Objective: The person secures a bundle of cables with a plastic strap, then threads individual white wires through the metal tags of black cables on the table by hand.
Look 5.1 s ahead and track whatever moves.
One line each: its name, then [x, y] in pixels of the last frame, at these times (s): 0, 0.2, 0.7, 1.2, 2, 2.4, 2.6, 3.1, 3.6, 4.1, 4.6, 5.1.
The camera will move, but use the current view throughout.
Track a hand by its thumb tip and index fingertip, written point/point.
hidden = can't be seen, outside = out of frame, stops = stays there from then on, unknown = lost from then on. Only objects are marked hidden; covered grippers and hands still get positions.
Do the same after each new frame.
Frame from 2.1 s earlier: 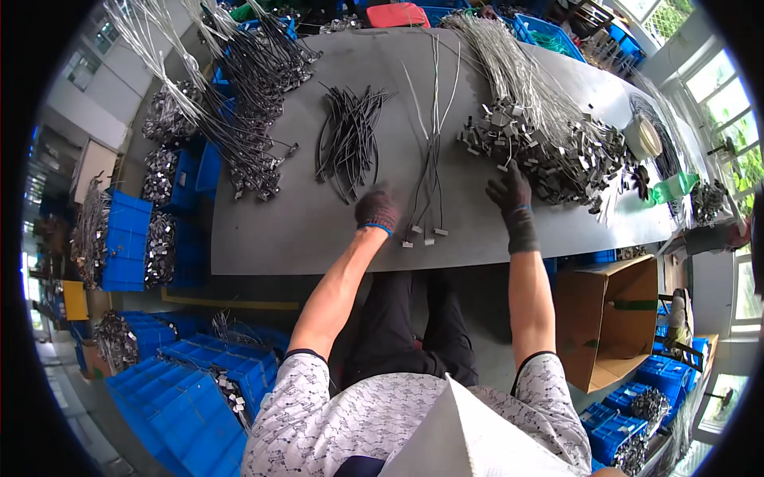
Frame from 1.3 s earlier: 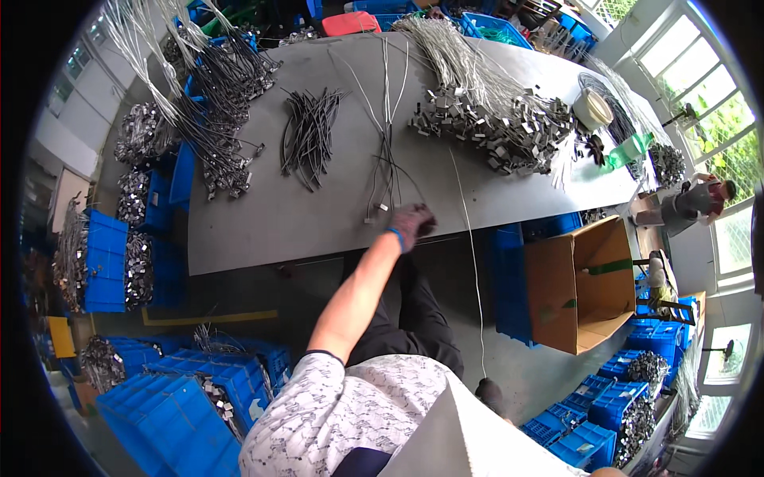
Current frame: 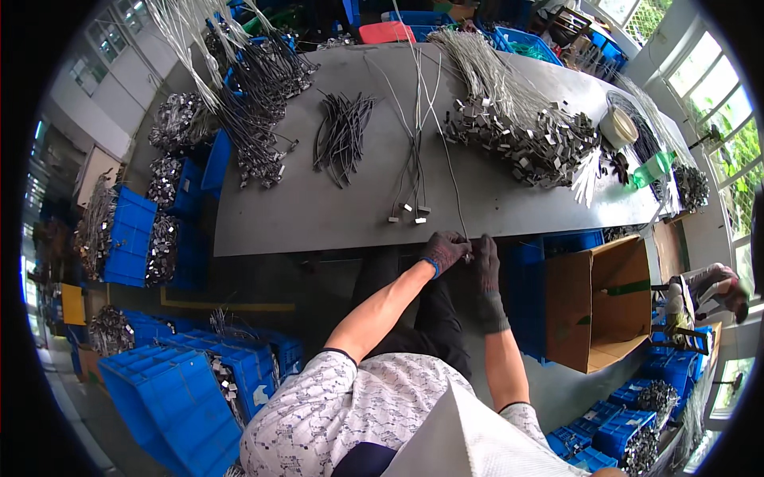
white wire with connector: [436, 125] [405, 118] hidden hidden hidden hidden hidden hidden hidden hidden hidden hidden
black sleeve tube: [455, 185] [420, 168] hidden hidden hidden hidden hidden hidden hidden hidden hidden hidden
white wire with connector: hidden hidden hidden [483, 170] [474, 284] [462, 273] [454, 270] [439, 168] [412, 110] hidden hidden hidden
black sleeve tube: hidden hidden hidden [357, 180] [471, 183] [409, 91] [396, 121] [440, 172] [424, 163] hidden hidden hidden
left hand: [469, 243]/[466, 244] [431, 212]/[429, 211] [342, 179]/[332, 179] [361, 205]/[361, 210] [483, 232]/[483, 233] [437, 143]/[439, 151] [432, 163]/[432, 167] [461, 227]/[456, 231] [432, 210]/[428, 213] [344, 184]/[328, 185] [339, 187]/[330, 193] [332, 187]/[329, 194]
right hand: [481, 246]/[482, 237] [438, 208]/[442, 204] [462, 121]/[466, 124] [473, 243]/[471, 233] [472, 412]/[474, 414] [483, 406]/[485, 408] [479, 401]/[482, 403] [477, 319]/[481, 312] [445, 207]/[437, 209] [454, 129]/[453, 134] [457, 150]/[472, 154] [460, 166]/[464, 166]

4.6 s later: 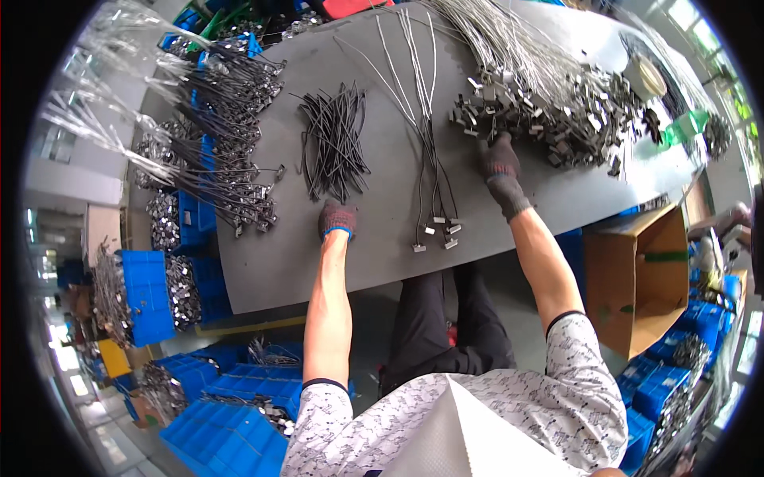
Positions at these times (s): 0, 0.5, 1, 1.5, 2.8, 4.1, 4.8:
white wire with connector: [493, 125] [493, 131] [510, 192] [501, 267] [494, 264] hidden hidden
black sleeve tube: hidden [335, 188] [370, 221] [455, 220] [366, 113] hidden hidden
left hand: [350, 203]/[340, 209] [341, 209]/[340, 216] [366, 261]/[375, 263] [501, 255]/[501, 257] [425, 152]/[428, 160] [419, 204]/[413, 203] [375, 200]/[380, 211]
right hand: [482, 137]/[500, 138] [489, 156]/[492, 153] [533, 311]/[534, 305] [530, 400]/[528, 394] [540, 362]/[540, 356] [490, 186]/[492, 179] [517, 188]/[512, 181]

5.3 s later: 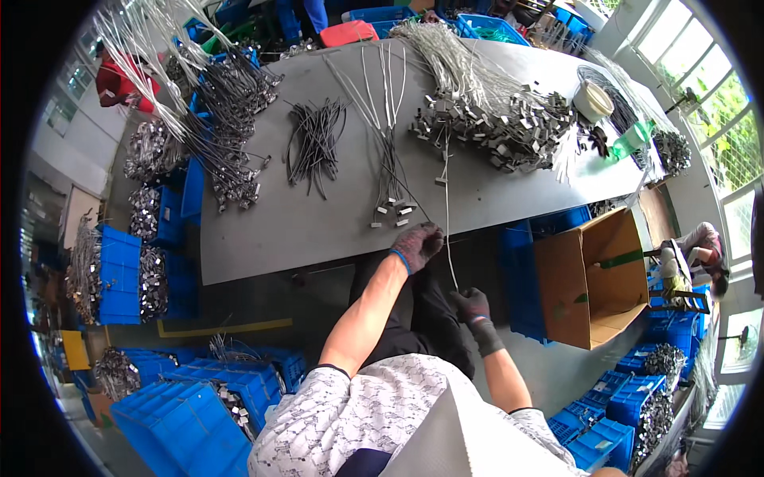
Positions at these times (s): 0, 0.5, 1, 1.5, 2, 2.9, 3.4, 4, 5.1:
white wire with connector: [448, 197] [470, 232] [472, 288] [465, 261] [457, 117] hidden hidden hidden hidden
black sleeve tube: [409, 194] [431, 204] [415, 159] [433, 164] [458, 173] hidden hidden hidden hidden
white wire with connector: hidden hidden hidden hidden hidden [456, 154] [487, 241] [481, 260] [453, 267]
black sleeve tube: hidden hidden hidden hidden hidden hidden hidden [381, 180] [387, 137]
left hand: [433, 224]/[434, 226] [463, 248]/[462, 248] [452, 185]/[453, 193] [450, 196]/[451, 200] [456, 237]/[454, 239] [329, 176]/[323, 182] [328, 191]/[324, 193] [398, 206]/[401, 211] [421, 161]/[421, 165]
right hand: [454, 295]/[458, 297] [493, 365]/[492, 365] [496, 424]/[496, 423] [495, 398]/[495, 396] [458, 237]/[465, 225] [452, 199]/[451, 204] [498, 379]/[499, 379] [492, 393]/[493, 390] [495, 401]/[494, 396]

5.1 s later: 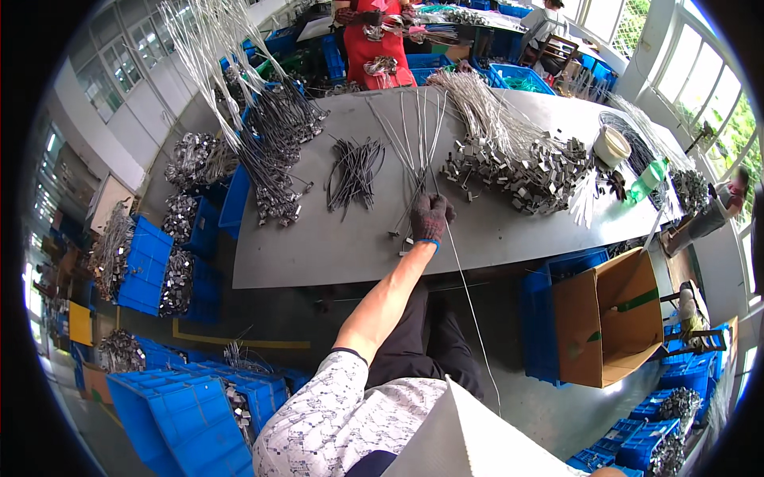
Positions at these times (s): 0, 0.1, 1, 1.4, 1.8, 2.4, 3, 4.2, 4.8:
black sleeve tube: [414, 173] [438, 189] hidden hidden hidden hidden hidden hidden hidden
white wire with connector: hidden hidden hidden hidden [492, 209] [509, 293] [477, 287] [461, 289] [430, 171]
black sleeve tube: hidden hidden hidden hidden [338, 190] [438, 233] [436, 189] [413, 175] [442, 218]
left hand: [443, 196]/[443, 200] [451, 224]/[450, 226] [423, 228]/[423, 232] [339, 210]/[329, 210] [338, 216]/[335, 220] [464, 263]/[464, 262] [466, 209]/[468, 212] [432, 203]/[436, 207] [454, 263]/[455, 267]
right hand: [500, 436]/[500, 432] [499, 423]/[498, 420] [450, 227]/[458, 222] [465, 194]/[474, 195] [493, 241]/[492, 246] [499, 419]/[498, 421] [500, 421]/[500, 421] [500, 410]/[498, 407] [459, 265]/[466, 253]

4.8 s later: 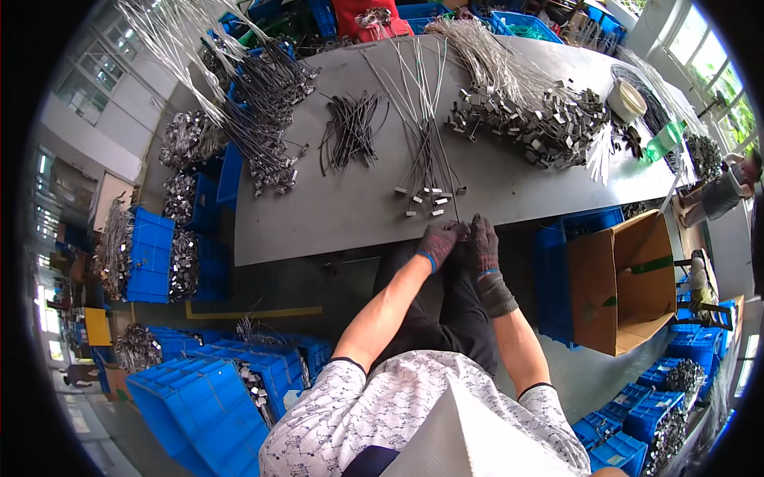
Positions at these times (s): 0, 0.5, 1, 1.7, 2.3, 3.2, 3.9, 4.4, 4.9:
white wire with connector: hidden hidden [486, 140] [514, 213] [520, 263] [496, 270] [482, 261] [485, 237] [426, 131]
black sleeve tube: hidden hidden hidden hidden [370, 181] [416, 136] [387, 119] [433, 148] [447, 177]
left hand: [465, 225]/[466, 228] [373, 173]/[368, 178] [323, 178]/[319, 179] [352, 158]/[349, 156] [372, 209]/[374, 212] [462, 158]/[466, 164] [421, 157]/[423, 161] [469, 194]/[471, 199] [469, 229]/[467, 231]
right hand: [471, 227]/[478, 213] [477, 160]/[493, 152] [475, 156]/[481, 160] [519, 352]/[519, 344] [511, 402]/[512, 399] [504, 413]/[502, 407] [498, 408]/[501, 403] [510, 385]/[508, 381] [480, 225]/[471, 221]

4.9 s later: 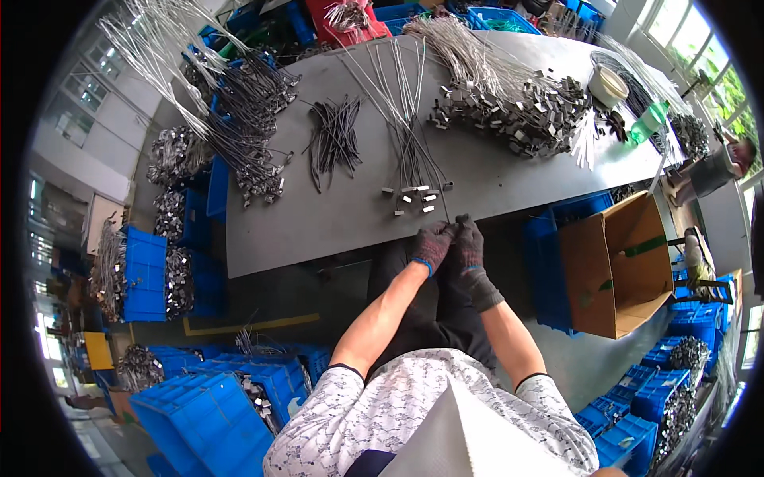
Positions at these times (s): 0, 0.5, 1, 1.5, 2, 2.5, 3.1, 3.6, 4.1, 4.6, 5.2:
white wire with connector: hidden hidden hidden [495, 138] [510, 245] [481, 271] [476, 284] [467, 287] [458, 289] [460, 232] [414, 124]
black sleeve tube: hidden hidden hidden [335, 185] [424, 189] [436, 137] [428, 149] [426, 170] [388, 154] [431, 162] [427, 175]
left hand: [458, 223]/[456, 225] [373, 176]/[363, 178] [317, 189]/[311, 191] [343, 212]/[345, 216] [454, 214]/[456, 217] [460, 163]/[463, 169] [441, 181]/[441, 183] [439, 201]/[441, 205] [401, 183]/[409, 184] [453, 215]/[455, 220] [440, 206]/[437, 213]
right hand: [469, 218]/[459, 215] [481, 126]/[493, 110] [481, 121]/[489, 114] [489, 157]/[492, 164] [517, 380]/[517, 380] [513, 406]/[513, 401] [522, 403]/[521, 398] [520, 399]/[519, 393] [521, 401]/[521, 396] [516, 366]/[515, 364] [463, 204]/[457, 204]

